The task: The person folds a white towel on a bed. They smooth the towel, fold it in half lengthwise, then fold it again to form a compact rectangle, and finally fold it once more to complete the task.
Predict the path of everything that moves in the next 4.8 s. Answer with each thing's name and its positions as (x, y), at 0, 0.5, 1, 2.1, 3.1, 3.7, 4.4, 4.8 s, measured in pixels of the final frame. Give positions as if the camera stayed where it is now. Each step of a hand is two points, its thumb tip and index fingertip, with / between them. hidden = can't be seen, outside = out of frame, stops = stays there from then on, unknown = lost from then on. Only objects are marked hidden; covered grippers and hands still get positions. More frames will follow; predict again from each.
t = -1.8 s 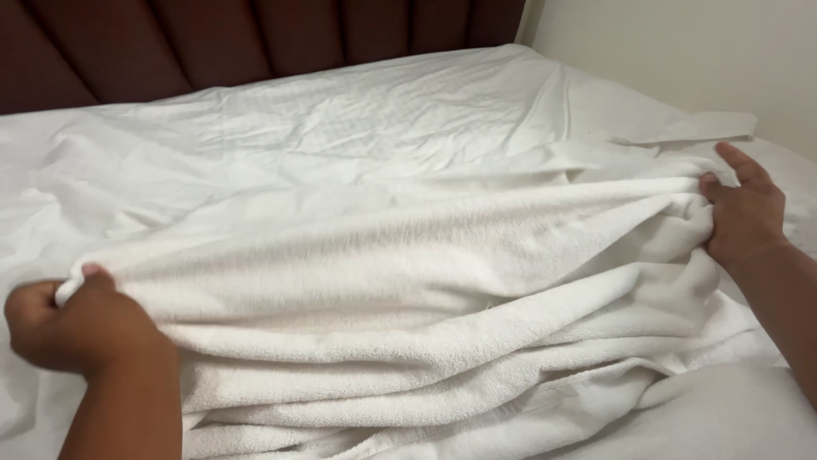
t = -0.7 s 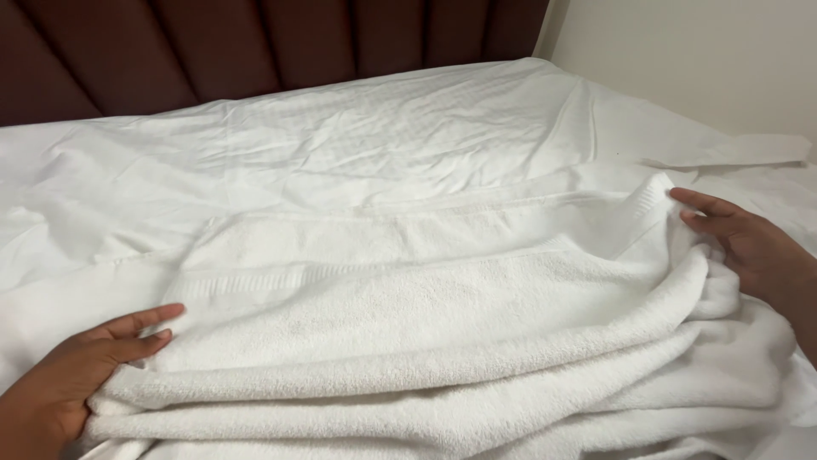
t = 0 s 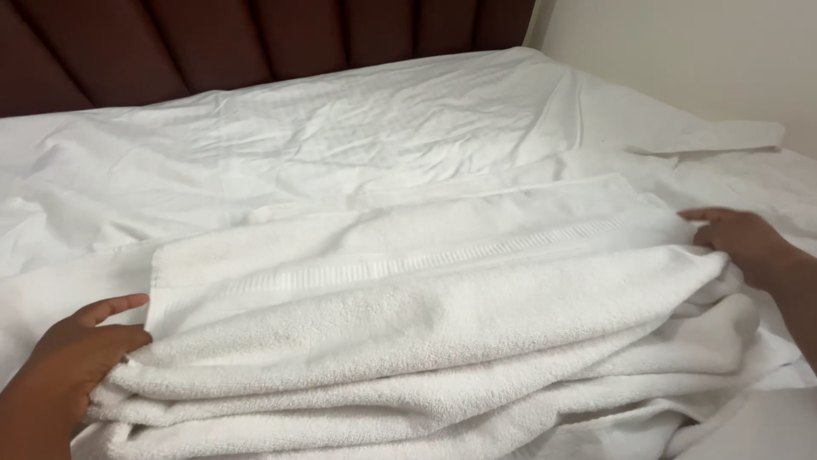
white bath towel: (428, 326) (420, 324) (415, 317) (420, 328) (419, 360) (427, 346) (419, 294) (418, 287)
left hand: (146, 337)/(145, 310) (179, 293)/(135, 264) (183, 297)/(168, 250) (243, 297)/(227, 248) (262, 351)/(253, 333) (320, 380)/(291, 277) (284, 279)/(275, 238) (290, 289)/(284, 239)
right hand: (695, 238)/(676, 219) (649, 189)/(637, 183) (642, 202)/(649, 179) (623, 247)/(614, 209) (575, 279)/(570, 263) (556, 305)/(531, 236) (553, 236)/(543, 209) (547, 243)/(531, 210)

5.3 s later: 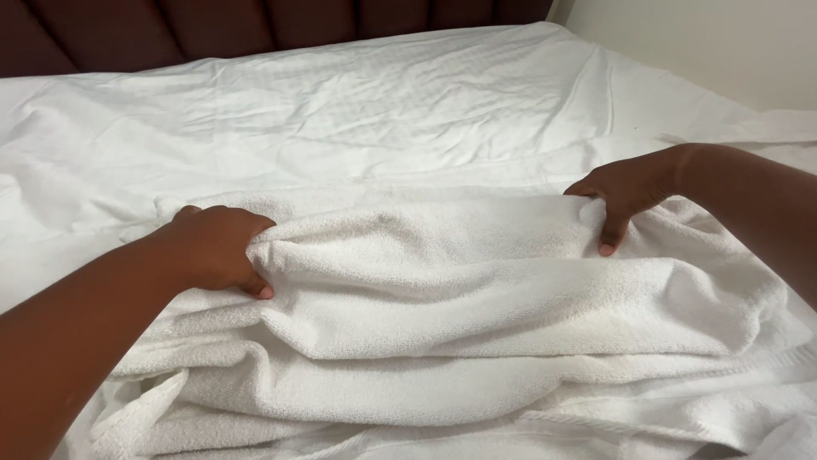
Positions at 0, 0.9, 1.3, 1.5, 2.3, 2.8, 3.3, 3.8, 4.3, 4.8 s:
white bath towel: (434, 307) (386, 215) (387, 247) (399, 251) (390, 249) (394, 249) (382, 232) (384, 253) (396, 272) (393, 283)
left hand: (266, 305)/(276, 244) (264, 153)/(227, 93) (345, 331)/(334, 273) (299, 343)/(271, 280) (394, 389)/(389, 335) (201, 376)/(227, 334) (184, 362)/(188, 360) (176, 395)/(188, 397) (199, 423)/(192, 414) (253, 387)/(228, 328)
right hand: (601, 263)/(563, 216) (500, 97)/(514, 54) (422, 309)/(413, 256) (462, 320)/(453, 263) (404, 375)/(411, 307) (533, 316)/(502, 280) (642, 287)/(592, 261) (696, 306)/(631, 290) (663, 307)/(650, 314) (649, 333)/(657, 341)

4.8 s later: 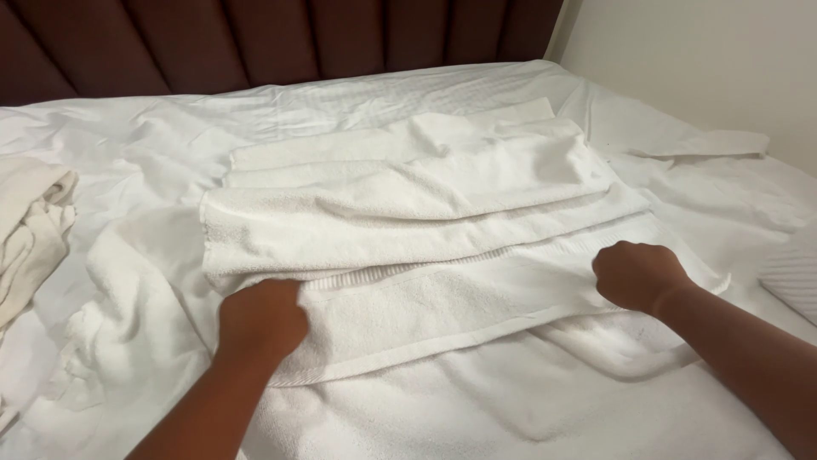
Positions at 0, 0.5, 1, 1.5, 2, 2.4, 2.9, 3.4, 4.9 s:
white bath towel: (421, 236) (425, 234) (418, 239) (412, 241) (422, 216) (432, 226) stops
left hand: (316, 308)/(297, 267) (377, 299)/(364, 265) (333, 284)/(306, 276) (268, 218)/(260, 231) (271, 132)/(227, 125) (398, 284)/(382, 245) (289, 292)/(233, 274) (418, 316)/(399, 282) (415, 276)/(406, 244)
right hand: (613, 278)/(621, 286) (396, 306)/(394, 277) (512, 254)/(516, 242) (598, 203)/(617, 183) (562, 129)/(578, 87) (431, 261)/(437, 228) (588, 244)/(604, 222) (426, 303)/(428, 269) (477, 249)/(484, 219)

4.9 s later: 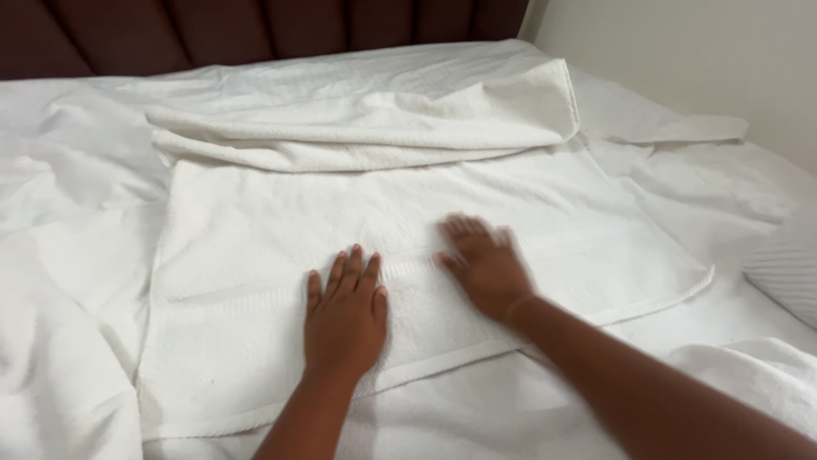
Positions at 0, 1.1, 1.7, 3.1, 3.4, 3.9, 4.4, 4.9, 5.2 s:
white bath towel: (389, 230) (394, 233) (396, 235) (391, 233) (388, 232) (384, 258) (376, 262) (389, 281) (414, 269)
left hand: (377, 287)/(367, 252) (275, 254)/(240, 224) (171, 309)/(102, 297) (208, 341)/(156, 315) (192, 361)/(166, 287) (252, 371)/(262, 388) (233, 358)/(247, 347) (231, 350)/(235, 333) (224, 347)/(243, 337)
right hand: (443, 255)/(451, 221) (530, 206)/(541, 179) (571, 233)/(589, 211) (376, 379)/(369, 327) (434, 342)/(422, 337) outside/(259, 383) (257, 435)/(237, 415) outside (236, 319)/(244, 312)

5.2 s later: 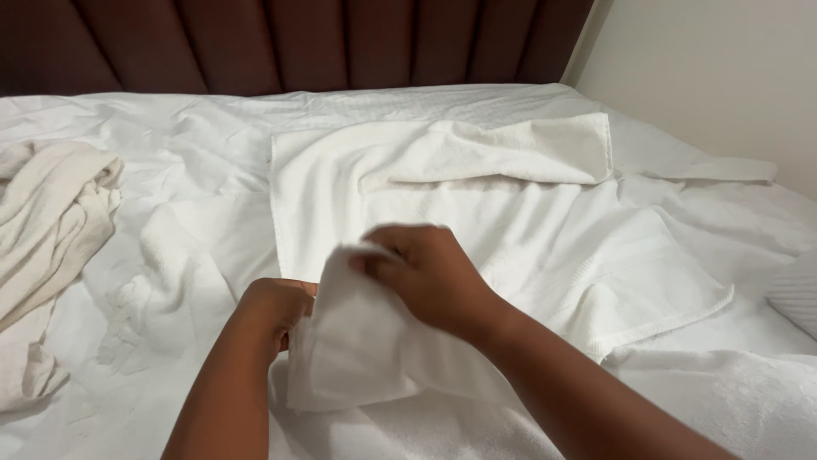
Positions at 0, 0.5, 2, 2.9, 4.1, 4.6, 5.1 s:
white bath towel: (479, 256) (473, 256) (478, 261) (461, 285) (484, 296) (481, 318) (481, 331)
left hand: (310, 307)/(324, 302) (320, 295)/(327, 288) (347, 291)/(339, 292) (300, 266)/(306, 294) (329, 267)/(328, 253) (342, 248)/(352, 270) (308, 251)/(304, 240)
right hand: (357, 266)/(358, 265) (321, 260)/(325, 266) (361, 273)/(360, 275) (352, 260)/(351, 269) (352, 229)/(359, 226) (362, 294)/(370, 308) (370, 417)/(357, 403)

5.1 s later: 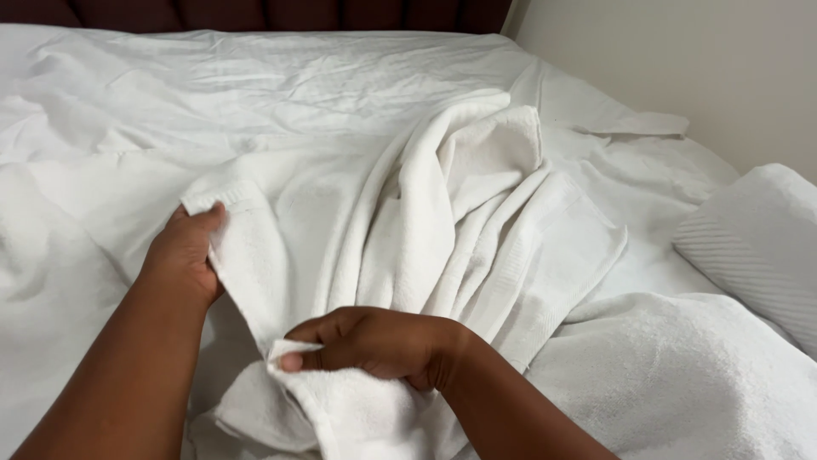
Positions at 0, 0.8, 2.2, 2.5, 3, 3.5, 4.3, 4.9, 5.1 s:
white bath towel: (408, 275) (398, 280) (401, 278) (411, 278) (419, 265) (409, 236) (417, 257) (428, 262) (430, 259)
left hand: (222, 203)/(219, 192) (304, 206)/(314, 200) (302, 181)/(289, 160) (317, 184)/(309, 163) (371, 209)/(361, 204) (326, 215)/(301, 229) (282, 193)/(258, 156) (290, 199)/(275, 213) (296, 198)/(282, 208)
right hand: (287, 359)/(281, 352) (315, 159)/(331, 149) (315, 170)/(315, 159) (332, 184)/(323, 173) (380, 118)/(373, 102) (493, 26)/(492, 13) (520, 144)/(519, 135) (523, 158)/(519, 153) (534, 148)/(524, 144)

